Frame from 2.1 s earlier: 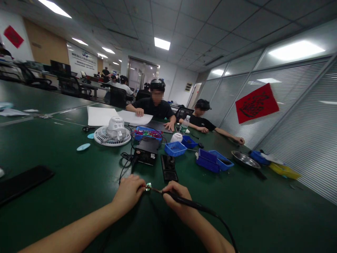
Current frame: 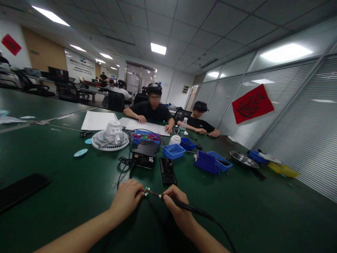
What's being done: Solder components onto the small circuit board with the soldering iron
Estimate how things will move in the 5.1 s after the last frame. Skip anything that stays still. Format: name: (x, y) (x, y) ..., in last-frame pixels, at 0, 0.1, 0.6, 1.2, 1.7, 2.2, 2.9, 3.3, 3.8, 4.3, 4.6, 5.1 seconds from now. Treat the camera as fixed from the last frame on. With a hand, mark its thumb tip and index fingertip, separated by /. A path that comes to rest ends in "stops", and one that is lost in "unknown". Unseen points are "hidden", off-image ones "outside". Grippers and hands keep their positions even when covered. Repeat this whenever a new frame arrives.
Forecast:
black soldering iron: (176, 202) (176, 202) (176, 203) (176, 202) (176, 204) (174, 208) stops
right hand: (165, 196)/(166, 200) (165, 195)/(166, 201) (164, 196)/(166, 201) (165, 195)/(166, 201) (166, 196)/(167, 202) (164, 200)/(164, 205) (164, 200)/(163, 206) (166, 201)/(165, 207) stops

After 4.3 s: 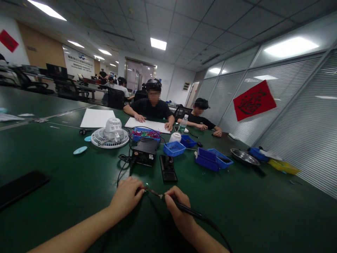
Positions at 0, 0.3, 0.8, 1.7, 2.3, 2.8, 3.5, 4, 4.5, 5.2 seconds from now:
black soldering iron: (177, 204) (177, 204) (177, 206) (176, 207) (175, 207) (175, 207) (175, 207) (175, 206) (174, 209) (168, 218)
right hand: (166, 195)/(167, 203) (166, 195)/(166, 203) (166, 196)/(166, 205) (166, 197)/(165, 205) (165, 198)/(165, 205) (165, 198)/(165, 205) (165, 198)/(164, 205) (165, 198)/(165, 205) (164, 200)/(162, 205) (160, 210)/(155, 211)

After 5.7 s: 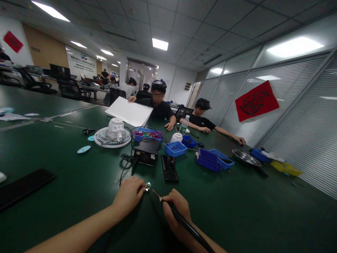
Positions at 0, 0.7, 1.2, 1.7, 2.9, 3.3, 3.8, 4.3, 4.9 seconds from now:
black soldering iron: (175, 212) (173, 213) (176, 212) (175, 209) (178, 199) (178, 200) (182, 204) (179, 204) (177, 208)
right hand: (166, 203)/(163, 205) (164, 205)/(161, 208) (167, 202)/(164, 206) (167, 201)/(164, 204) (167, 193)/(166, 197) (166, 194)/(165, 199) (171, 192)/(170, 200) (168, 195)/(167, 202) (167, 198)/(165, 204)

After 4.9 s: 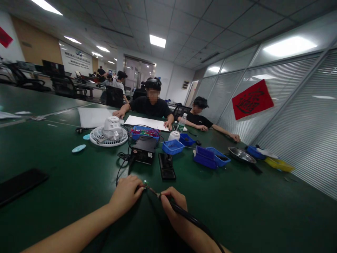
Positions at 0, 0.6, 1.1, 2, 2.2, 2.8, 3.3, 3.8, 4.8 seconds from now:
black soldering iron: (174, 205) (172, 210) (162, 220) (171, 211) (171, 211) (171, 210) (177, 202) (177, 204) (175, 208)
right hand: (164, 195)/(162, 201) (162, 201)/(160, 204) (155, 214)/(154, 216) (162, 202)/(159, 206) (161, 201)/(159, 205) (162, 201)/(159, 205) (167, 191)/(166, 202) (166, 194)/(165, 202) (165, 198)/(162, 204)

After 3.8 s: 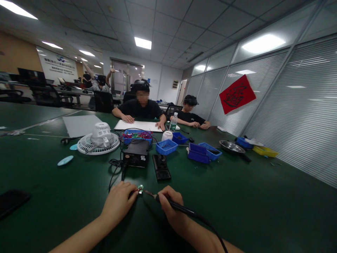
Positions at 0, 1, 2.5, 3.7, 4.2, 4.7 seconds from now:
black soldering iron: (172, 204) (170, 208) (167, 210) (167, 210) (172, 196) (174, 194)
right hand: (161, 195)/(160, 203) (159, 199)/(157, 206) (157, 202)/(156, 207) (158, 203)/(156, 206) (161, 190)/(159, 195) (162, 185)/(163, 193)

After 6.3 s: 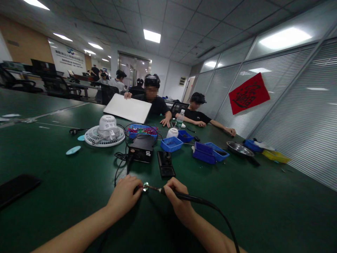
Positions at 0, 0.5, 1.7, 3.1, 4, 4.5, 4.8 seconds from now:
black soldering iron: (178, 194) (179, 195) (181, 195) (175, 208) stops
right hand: (166, 186)/(168, 195) (167, 186)/(169, 196) (170, 186)/(171, 195) (166, 197)/(166, 206) stops

